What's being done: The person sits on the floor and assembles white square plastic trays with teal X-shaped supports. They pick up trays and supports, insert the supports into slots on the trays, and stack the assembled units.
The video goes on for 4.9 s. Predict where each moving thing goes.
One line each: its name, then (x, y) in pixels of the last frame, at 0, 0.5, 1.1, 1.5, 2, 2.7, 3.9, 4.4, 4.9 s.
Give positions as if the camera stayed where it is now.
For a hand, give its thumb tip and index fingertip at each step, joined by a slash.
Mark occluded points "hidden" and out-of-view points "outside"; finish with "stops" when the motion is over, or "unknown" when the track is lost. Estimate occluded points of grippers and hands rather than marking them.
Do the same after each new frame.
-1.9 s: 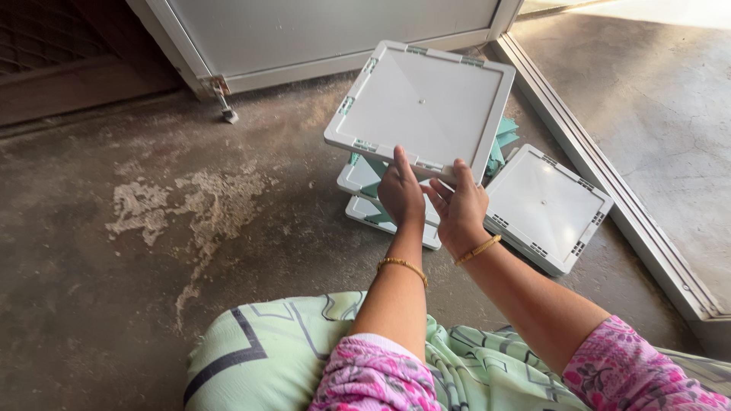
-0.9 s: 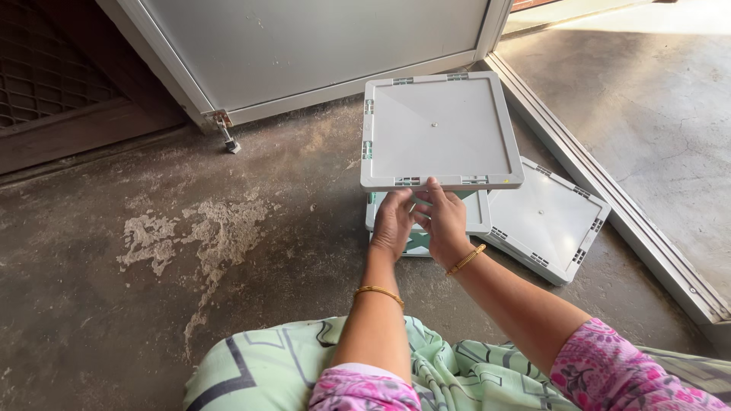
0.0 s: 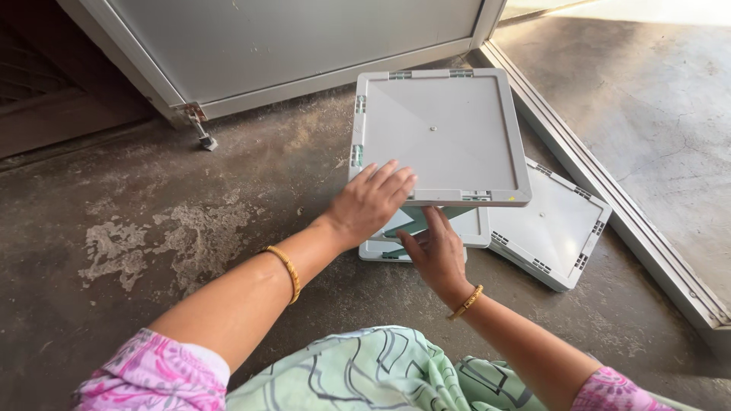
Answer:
white square plastic tray: (434, 130) (434, 131) (426, 132) (431, 131) (422, 148) (398, 132) (390, 142) (398, 125) (387, 140)
tiered rack of white trays and teal supports: (417, 232) (417, 232) (417, 232) (417, 232) (395, 226) (385, 222) (326, 237) stops
teal X-shaped support: hidden hidden hidden hidden hidden (376, 223) hidden (402, 216) (373, 226)
left hand: (395, 197)/(411, 173) (391, 186)/(399, 175) (394, 194)/(409, 183) (386, 217)/(407, 181) (344, 116)/(356, 139) (359, 202)/(358, 203) (425, 228)/(410, 203) (431, 228)/(414, 213) (367, 230)/(348, 220)
right hand: (398, 234)/(416, 208) (388, 215)/(406, 202) (395, 214)/(402, 213) (392, 218)/(396, 213) (416, 245)/(421, 238) (493, 192)/(496, 158) (429, 212)/(405, 208) (442, 193)/(421, 198) (421, 239)/(403, 197)

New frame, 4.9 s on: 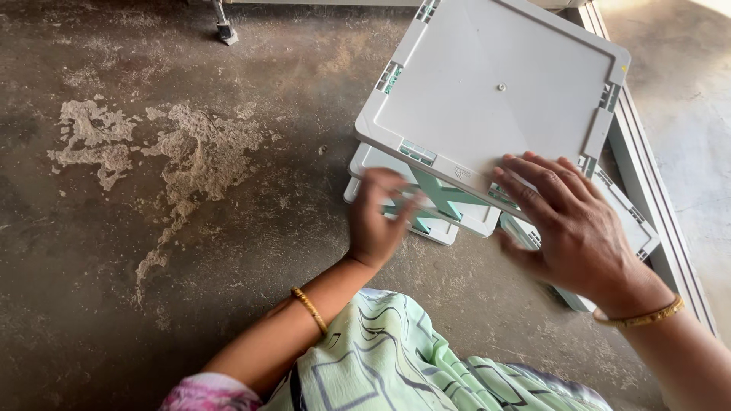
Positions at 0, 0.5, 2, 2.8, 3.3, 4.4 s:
white square plastic tray: (500, 88) (499, 84) (501, 70) (509, 66) (659, 2) outside
tiered rack of white trays and teal supports: (417, 200) (417, 200) (406, 200) (450, 132) (473, 97) (473, 97)
teal X-shaped support: hidden hidden (384, 149) (420, 196) (454, 144) (494, 178)
teal X-shaped support: (432, 191) (430, 192) hidden hidden hidden (568, 94)
left hand: (425, 195)/(402, 174) (421, 167)/(430, 145) (382, 26)/(397, 34) (394, 118)/(397, 108) (615, 13)/(557, 30) outside/(682, 148)
right hand: (496, 227)/(495, 171) (441, 160)/(400, 134) (509, 180)/(474, 194) (597, 216)/(548, 188) outside/(680, 155) outside

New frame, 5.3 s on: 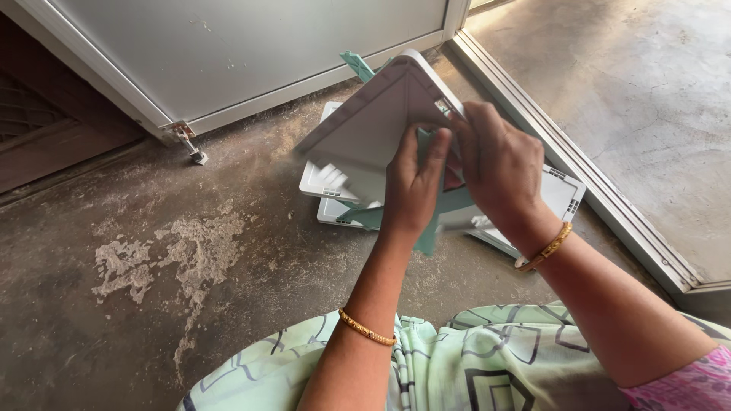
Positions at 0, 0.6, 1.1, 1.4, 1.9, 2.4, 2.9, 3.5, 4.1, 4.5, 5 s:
white square plastic tray: (394, 131) (443, 131) (559, 82) (565, 104) (532, 179) (527, 186) (518, 189) (513, 208) stops
teal X-shaped support: (428, 205) (243, 222) (243, 222) (243, 222) (243, 222) (243, 222) (243, 222) (243, 222) (227, 243) (233, 246) (246, 246)
left hand: (440, 135)/(450, 137) (408, 173)/(385, 156) (463, 132)/(459, 136) (501, 108)/(500, 107) (476, 177)/(474, 178) (479, 183)/(471, 178) (476, 201)/(458, 180) (431, 184)/(429, 134) (248, 257)/(226, 238) (237, 255)/(230, 229) (248, 257)/(236, 238)
right hand: (455, 119)/(460, 119) (506, 85)/(504, 93) (653, 43)/(646, 43) (544, 151)/(543, 137) (507, 226)/(496, 205) (507, 233)/(490, 210) (496, 234)/(482, 215) (411, 181)/(395, 167) (309, 215)/(298, 207) (254, 240)/(251, 218) (254, 240)/(256, 222)

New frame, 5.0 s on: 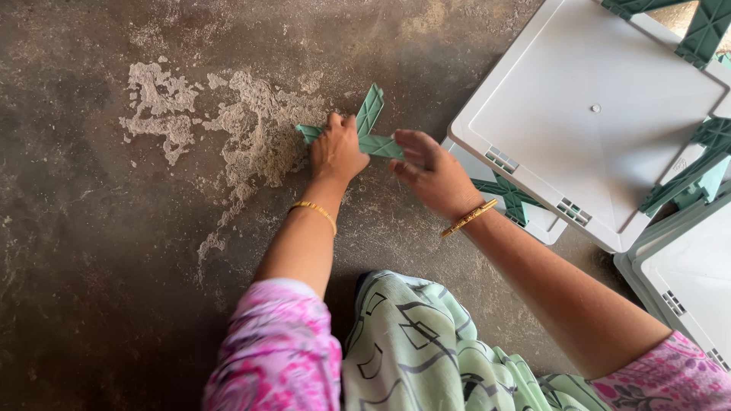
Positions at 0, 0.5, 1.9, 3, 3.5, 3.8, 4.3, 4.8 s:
tiered rack of white trays and teal supports: (595, 110) (595, 110) (595, 110) (595, 110) (595, 110) (591, 85) (549, 108) (520, 121)
teal X-shaped support: (355, 139) (406, 127) outside (709, 91) (712, 103) stops
teal X-shaped support: (702, 154) (702, 154) (702, 154) (702, 154) (702, 154) outside (652, 200) (580, 213)
teal X-shaped support: (702, 17) (702, 17) (702, 17) (702, 17) (702, 17) (702, 17) outside (685, 87)
left hand: (354, 157)/(347, 125) (408, 147)/(399, 89) outside (678, 135)/(648, 110) (609, 187)/(601, 182) (590, 183)/(584, 147) (557, 200)/(560, 190) (502, 218)/(511, 197)
right hand: (390, 163)/(397, 133) (457, 153)/(456, 122) outside (710, 153)/(730, 114) (708, 119)/outside (667, 122)/(682, 80) (596, 190)/(604, 172) (564, 206)/(569, 193)

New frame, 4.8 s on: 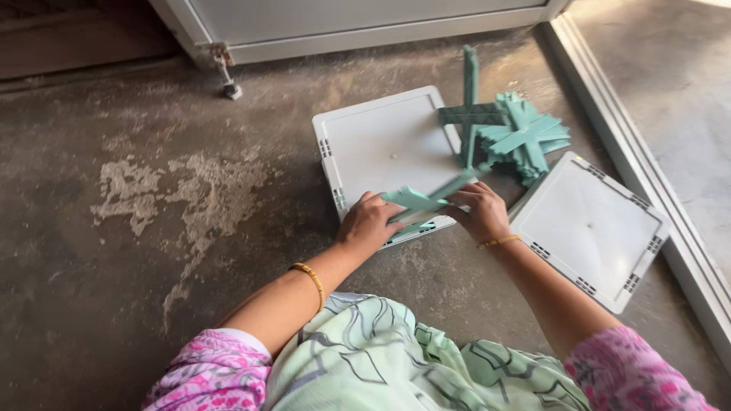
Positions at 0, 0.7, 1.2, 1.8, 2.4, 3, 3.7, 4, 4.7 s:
tiered rack of white trays and teal supports: (394, 158) (385, 155) (385, 155) (385, 155) (385, 155) (385, 155) (385, 155) (392, 155) (436, 137)
teal X-shaped support: (428, 201) (393, 169) (511, 143) (613, 172) (600, 188) (589, 194) stops
teal X-shaped support: (469, 114) (470, 113) (470, 113) (470, 113) (470, 113) (470, 113) (470, 113) (477, 116) (496, 172)
left hand: (399, 228)/(400, 211) (382, 207)/(380, 206) (473, 189)/(474, 154) (575, 203)/(576, 171) (564, 214)/(565, 186) (560, 226)/(559, 189) (450, 208)/(438, 171) (423, 212)/(452, 194) (447, 209)/(442, 183)
right hand: (444, 211)/(444, 200) (427, 204)/(426, 198) (521, 203)/(518, 196) (612, 224)/(610, 225) (590, 236)/(607, 245) (587, 236)/(603, 241) (472, 182)/(479, 169) (458, 194)/(458, 192) (494, 192)/(505, 193)

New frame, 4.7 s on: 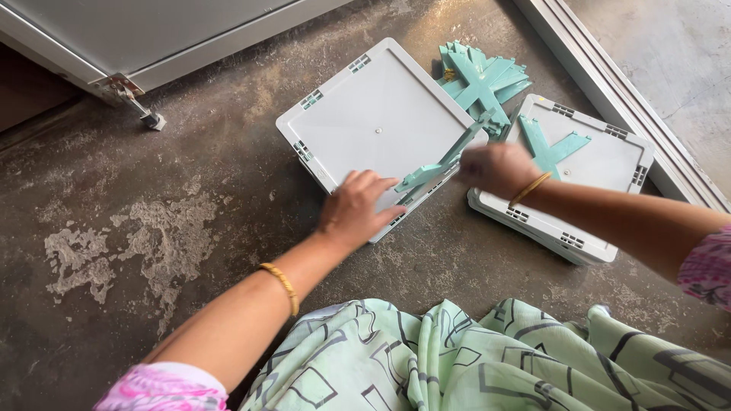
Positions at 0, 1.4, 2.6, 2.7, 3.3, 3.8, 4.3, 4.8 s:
teal X-shaped support: (547, 158) (547, 158) (547, 158) (547, 158) (547, 158) (561, 154) (604, 93) (507, 46)
teal X-shaped support: (440, 169) (442, 191) (438, 122) (483, 109) (585, 146) (565, 150) (615, 88) (512, 42)
left hand: (403, 213)/(393, 184) (405, 211)/(407, 198) (421, 165)/(415, 161) (445, 158)/(439, 148) (538, 175)/(530, 153) (527, 199)/(523, 165) (547, 129)/(558, 104) (463, 71)/(464, 62)
right hand: (454, 177)/(467, 173) (455, 177)/(456, 176) (467, 159)/(466, 152) (500, 158)/(496, 153) (579, 199)/(576, 199) (555, 202)/(569, 187) (580, 144)/(578, 136) (494, 91)/(503, 90)

